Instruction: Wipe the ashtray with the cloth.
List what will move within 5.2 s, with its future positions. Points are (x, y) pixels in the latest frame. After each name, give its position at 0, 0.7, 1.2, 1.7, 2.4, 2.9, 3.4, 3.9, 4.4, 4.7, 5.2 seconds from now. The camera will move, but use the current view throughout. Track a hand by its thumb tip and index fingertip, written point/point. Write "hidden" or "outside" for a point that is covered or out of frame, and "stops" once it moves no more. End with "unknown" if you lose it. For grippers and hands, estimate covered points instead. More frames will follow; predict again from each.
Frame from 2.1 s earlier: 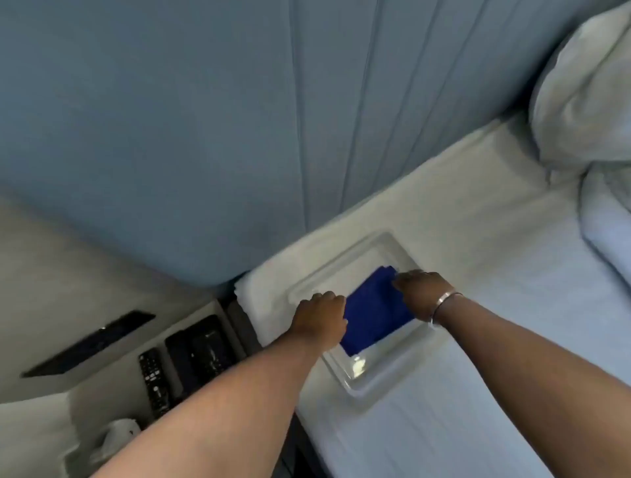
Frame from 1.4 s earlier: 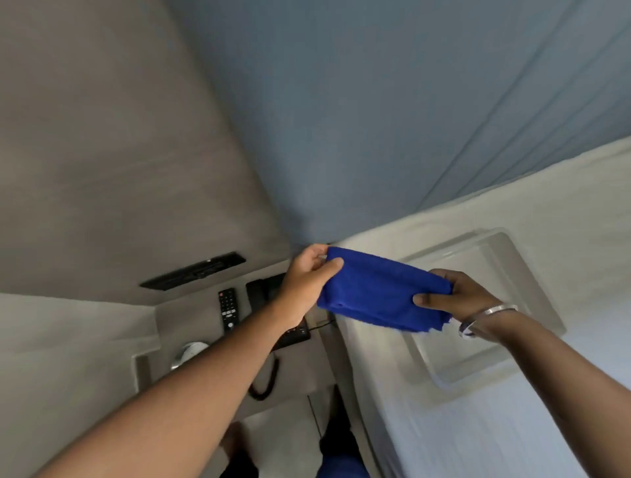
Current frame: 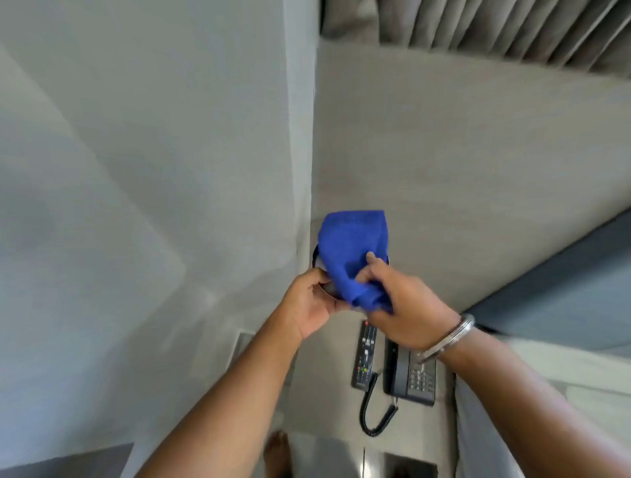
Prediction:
blue cloth: (355, 256) (444, 184) (606, 178) outside outside hidden hidden outside (583, 277) hidden outside
round steel ashtray: (337, 274) (418, 209) (519, 171) (570, 161) hidden outside (304, 40) (420, 163) (529, 166) (574, 110) (357, 157)
left hand: (342, 274)/(356, 262) (361, 163)/(455, 142) (489, 110)/(565, 34) unknown
right hand: (366, 313)/(362, 284) (490, 332)/(382, 172) outside/(497, 245) outside/(585, 226) outside unknown

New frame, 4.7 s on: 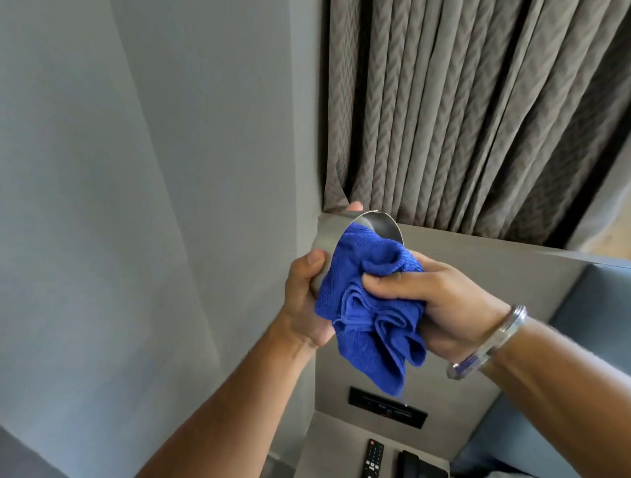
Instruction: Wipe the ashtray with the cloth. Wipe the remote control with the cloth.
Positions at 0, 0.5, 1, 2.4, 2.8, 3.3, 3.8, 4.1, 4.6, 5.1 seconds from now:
blue cloth: (371, 304) (459, 283) (434, 291) (414, 472) outside outside (445, 437) (411, 360) (329, 239) (420, 335)
round steel ashtray: (358, 256) (299, 266) (315, 278) (328, 473) outside (321, 477) stops
black remote control: (372, 461) (372, 461) (372, 461) (372, 461) (372, 461) (379, 465) (381, 398) (361, 343) (299, 245) (302, 254)
left hand: (344, 264)/(362, 252) (267, 245)/(315, 222) (279, 252)/(334, 252) (313, 456)/(316, 470) (304, 472)/outside (388, 465)/(369, 449) (375, 391)/(381, 392) (344, 303)/(365, 332) (263, 151)/(315, 184) (259, 180)/(306, 207)
right hand: (367, 299)/(341, 277) (463, 277)/(438, 236) (434, 282)/(418, 230) (415, 467)/(405, 443) outside outside (443, 444)/(442, 410) (408, 372)/(400, 325) (341, 295)/(299, 235) (421, 315)/(394, 290)

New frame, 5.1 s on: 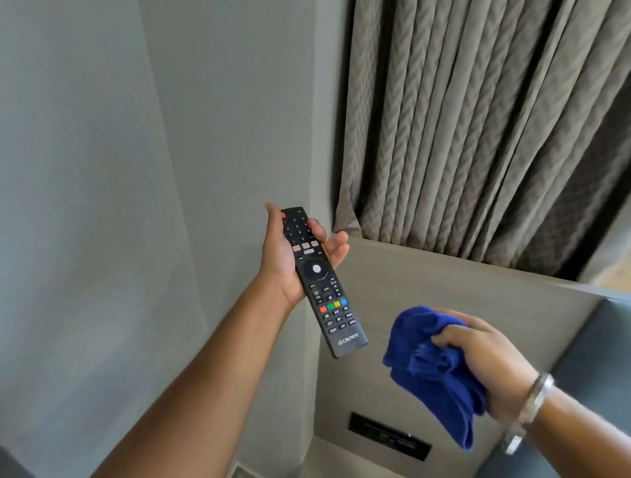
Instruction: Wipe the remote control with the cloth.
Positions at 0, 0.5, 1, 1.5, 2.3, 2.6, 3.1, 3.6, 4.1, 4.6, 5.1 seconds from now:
blue cloth: (434, 367) (373, 299) (403, 338) (391, 384) (402, 391) (405, 396) (404, 399) (409, 411) (437, 382) (403, 358) (406, 342)
black remote control: (320, 280) (335, 287) (352, 306) (363, 314) (371, 319) (366, 326) (368, 330) (370, 339) (374, 326) (362, 303) (377, 306)
left hand: (276, 201)/(321, 230) (287, 195)/(330, 221) (300, 216)/(345, 240) (305, 228)/(361, 248) (324, 230)/(380, 251) (322, 236)/(378, 257) (333, 241)/(387, 260) (329, 246)/(386, 269) (335, 226)/(391, 252) (306, 219)/(350, 241) (327, 214)/(375, 237)
right hand: (434, 345)/(407, 317) (385, 355)/(342, 295) (381, 329)/(372, 322) (369, 334)/(380, 351) (380, 334)/(407, 360) (384, 339)/(406, 361) (390, 353)/(400, 366) (405, 358)/(430, 375) (423, 351)/(417, 360) (419, 422)/(403, 382) (421, 369)/(391, 320)

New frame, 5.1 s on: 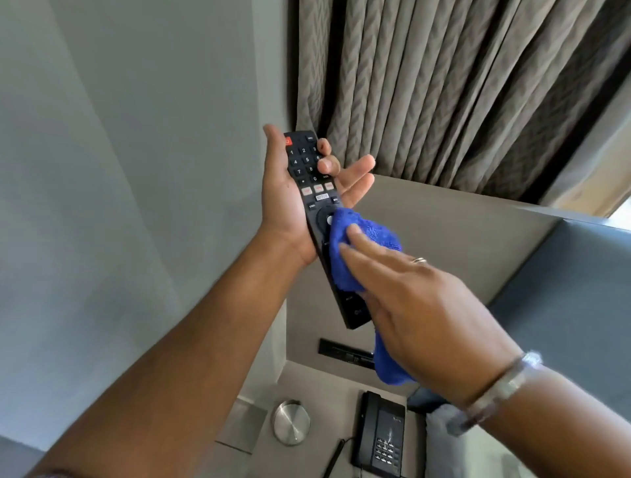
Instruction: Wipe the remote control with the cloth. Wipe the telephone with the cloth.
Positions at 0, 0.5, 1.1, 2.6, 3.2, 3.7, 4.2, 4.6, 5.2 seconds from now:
blue cloth: (363, 266) (436, 295) (342, 290) (411, 398) (417, 460) (404, 450) (392, 427) (390, 457) (390, 457)
black remote control: (328, 227) (317, 240) (316, 226) (343, 314) (347, 403) (341, 423) (357, 397) stops
left hand: (273, 122)/(332, 151) (282, 136)/(337, 169) (274, 127)/(332, 145) (327, 265)/(358, 283) (340, 372)/(340, 388) (340, 391)/(336, 398) (382, 389)/(382, 391) (380, 388)/(379, 401) (380, 389)/(377, 401)
right hand: (377, 292)/(347, 244) (443, 238)/(415, 231) (356, 327)/(326, 301) (418, 387)/(403, 355) (427, 451)/(421, 434) (411, 438)/(406, 426) (382, 417)/(391, 399) (376, 469)/(382, 435) outside/(389, 454)

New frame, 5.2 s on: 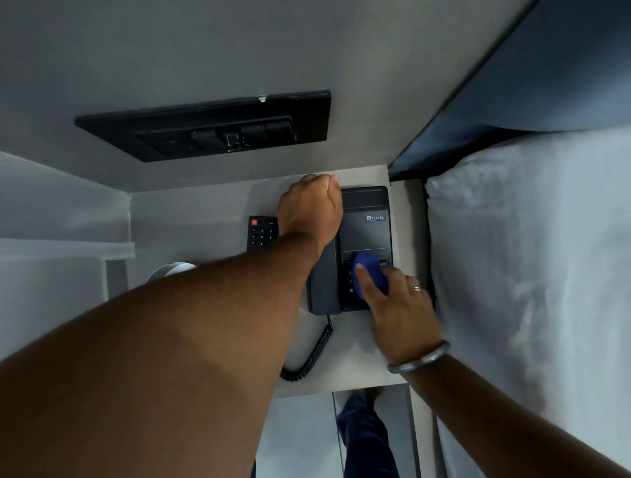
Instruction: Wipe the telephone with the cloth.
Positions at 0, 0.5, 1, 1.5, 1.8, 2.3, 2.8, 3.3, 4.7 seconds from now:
blue cloth: (371, 276) (384, 282) (382, 296) (389, 315) (359, 327) (374, 279) (378, 225) (361, 248) (341, 217)
left hand: (328, 175)/(330, 196) (328, 177)/(329, 194) (329, 176)/(328, 198) (329, 175)/(326, 196) (329, 175)/(327, 193) (328, 174)/(325, 196) (328, 175)/(327, 194) (327, 169)/(323, 180) (329, 287)/(292, 252)
right hand: (381, 328)/(369, 275) (392, 313)/(381, 269) (390, 330)/(383, 284) (397, 350)/(392, 298) (374, 363)/(367, 309) (380, 300)/(379, 251) (379, 203)/(375, 163) (374, 252)/(350, 208) (352, 223)/(319, 189)

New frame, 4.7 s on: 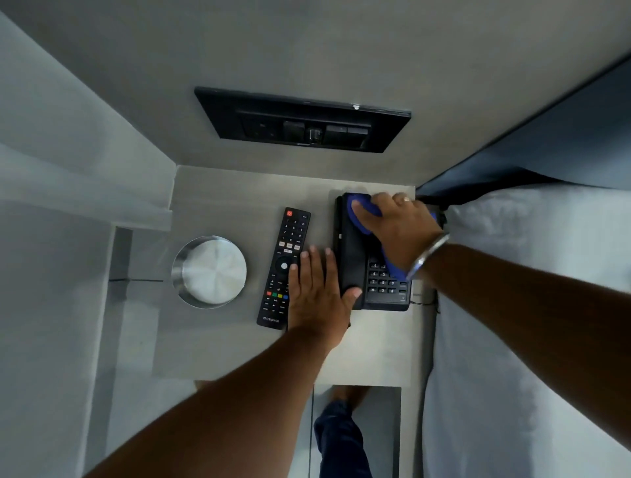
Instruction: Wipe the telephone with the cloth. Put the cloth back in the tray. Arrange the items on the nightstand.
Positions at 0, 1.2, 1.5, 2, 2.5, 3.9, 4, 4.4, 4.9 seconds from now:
blue cloth: (375, 225) (392, 239) (406, 293) (571, 334) outside hidden hidden hidden hidden
black corded telephone: (373, 252) (373, 252) (373, 252) (373, 252) (373, 252) (375, 256) (376, 255) (375, 274) (371, 280)
left hand: (354, 285)/(323, 248) (363, 279)/(351, 234) (369, 276)/(356, 228) (535, 324)/(509, 314) outside (322, 249)/(312, 211) (350, 265)/(339, 212) (359, 297)/(344, 234) (301, 231)/(290, 195)
right hand: (384, 232)/(359, 196) (405, 280)/(392, 237) (413, 313)/(405, 272) (624, 331)/(622, 281) outside (388, 278)/(419, 254) (385, 268)/(418, 251) (382, 296)/(413, 270) (280, 313)/(307, 277)

